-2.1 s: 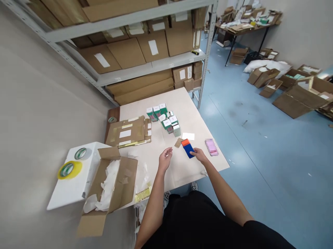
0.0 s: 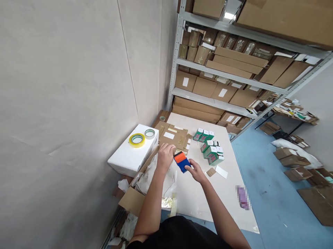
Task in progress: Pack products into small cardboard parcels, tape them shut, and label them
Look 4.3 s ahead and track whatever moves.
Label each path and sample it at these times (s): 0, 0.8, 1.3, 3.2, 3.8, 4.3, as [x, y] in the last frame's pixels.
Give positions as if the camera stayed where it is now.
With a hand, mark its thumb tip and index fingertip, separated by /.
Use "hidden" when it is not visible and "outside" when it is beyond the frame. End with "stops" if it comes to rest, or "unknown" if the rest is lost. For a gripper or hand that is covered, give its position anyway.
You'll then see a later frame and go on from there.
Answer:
orange and blue tape dispenser: [182, 161] [172, 163] [163, 155] [131, 155] stops
left hand: [172, 146]/[176, 149] [161, 145]/[165, 145] [135, 158]/[123, 148] [222, 147]/[225, 139] [222, 160]/[217, 152] [219, 162]/[215, 153]
right hand: [185, 166]/[187, 167] [174, 167]/[176, 168] [163, 160]/[166, 161] [215, 168]/[216, 162] [223, 163]/[225, 157] [218, 164]/[216, 156]

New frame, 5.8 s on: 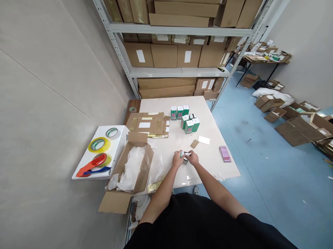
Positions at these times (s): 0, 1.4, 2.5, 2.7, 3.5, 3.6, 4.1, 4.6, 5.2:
pale blue tumbler: hidden [185, 156] [190, 136] [188, 138] [191, 135] [191, 135] [192, 132] stops
left hand: [184, 156]/[182, 150] [188, 162]/[183, 151] [177, 140]/[170, 133] [193, 138]/[178, 121] [198, 130]/[179, 113] [198, 129]/[178, 112] [198, 126]/[178, 111] [203, 127]/[183, 110] [201, 127]/[178, 112]
right hand: [186, 155]/[188, 153] [186, 159]/[186, 154] [190, 127]/[191, 116] [187, 130]/[190, 116] [189, 146]/[197, 121] [189, 146]/[198, 121] [194, 144]/[198, 121] [196, 143]/[204, 121] [195, 143]/[203, 121]

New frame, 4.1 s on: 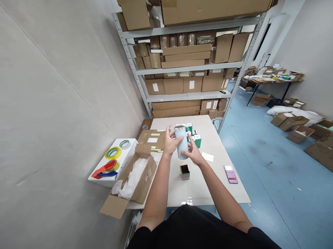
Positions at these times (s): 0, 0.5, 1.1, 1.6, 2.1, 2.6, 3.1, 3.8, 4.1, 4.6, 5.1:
small green and white product box: [185, 172] [185, 172] [185, 172] [185, 172] [185, 172] [185, 172] [186, 173] [187, 171] [185, 172] [185, 172] [169, 160]
pale blue tumbler: [182, 142] [185, 143] [185, 144] [184, 146] [185, 147] [185, 152] [181, 160] [186, 169] [185, 171] hidden hidden
left hand: [183, 136]/[170, 124] [188, 137]/[175, 124] [187, 137]/[172, 126] [188, 140]/[175, 127] [187, 143]/[179, 128] [187, 144]/[184, 137] [182, 155]/[178, 148] [188, 173]/[186, 167] [177, 167]/[176, 164] [184, 172]/[182, 167] [167, 161]/[165, 157]
right hand: [181, 151]/[188, 133] [183, 151]/[193, 133] [183, 151]/[193, 134] [181, 153]/[194, 135] [183, 152]/[193, 136] [182, 157]/[190, 142] [190, 175]/[186, 171] [193, 177]/[188, 170] [191, 175]/[188, 169] [186, 171]/[188, 169] [171, 159]/[171, 160]

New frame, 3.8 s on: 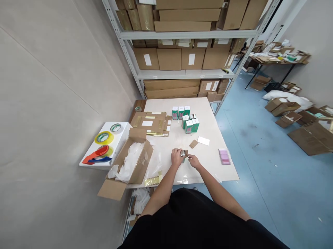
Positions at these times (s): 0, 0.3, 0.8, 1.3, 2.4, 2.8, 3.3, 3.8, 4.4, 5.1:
orange and blue tape dispenser: [98, 155] [98, 155] [98, 155] [98, 155] [100, 158] [108, 158] [158, 144] [194, 155] [202, 159] [207, 164]
small green and white product box: [184, 156] [182, 156] [182, 156] [166, 144] stops
left hand: [185, 157]/[183, 151] [174, 152]/[173, 148] [181, 156]/[179, 151] [163, 146]/[162, 142] [84, 164]/[80, 159] [57, 185]/[52, 180] [124, 142]/[123, 136] [173, 140]/[173, 135] [198, 141]/[198, 135] [172, 141]/[172, 135]
right hand: [189, 160]/[185, 154] [188, 159]/[185, 153] [183, 155]/[184, 153] [167, 144]/[167, 144] [106, 161]/[101, 156] [109, 162]/[107, 160] [156, 151]/[156, 145] [198, 160]/[196, 157] [209, 160]/[206, 154] [188, 147]/[185, 140]

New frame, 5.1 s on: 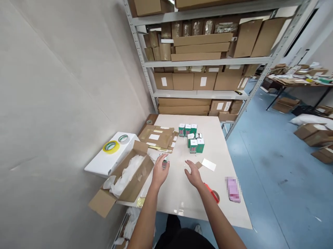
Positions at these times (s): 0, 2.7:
small brown cardboard parcel box: [156, 136] [164, 125]
left hand: [167, 162]/[168, 155] [148, 131]/[150, 130]
right hand: [186, 170]/[184, 162] [175, 126]/[178, 128]

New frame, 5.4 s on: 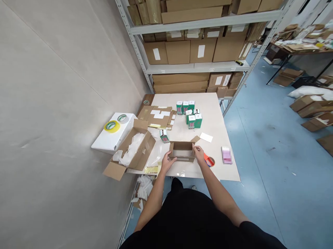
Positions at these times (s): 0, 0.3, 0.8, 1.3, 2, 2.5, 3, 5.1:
orange and blue tape dispenser: [209, 160] [209, 160] [209, 160] [209, 160] [209, 160] [209, 160] [204, 157] [196, 156]
small brown cardboard parcel box: [182, 151] [183, 151] [183, 151] [184, 151] [184, 152] [183, 152] [183, 152] [190, 157]
left hand: [175, 157]/[172, 152] [175, 157]/[173, 154] [175, 155]/[171, 151] [177, 156]/[173, 141] [177, 152]/[175, 150] unknown

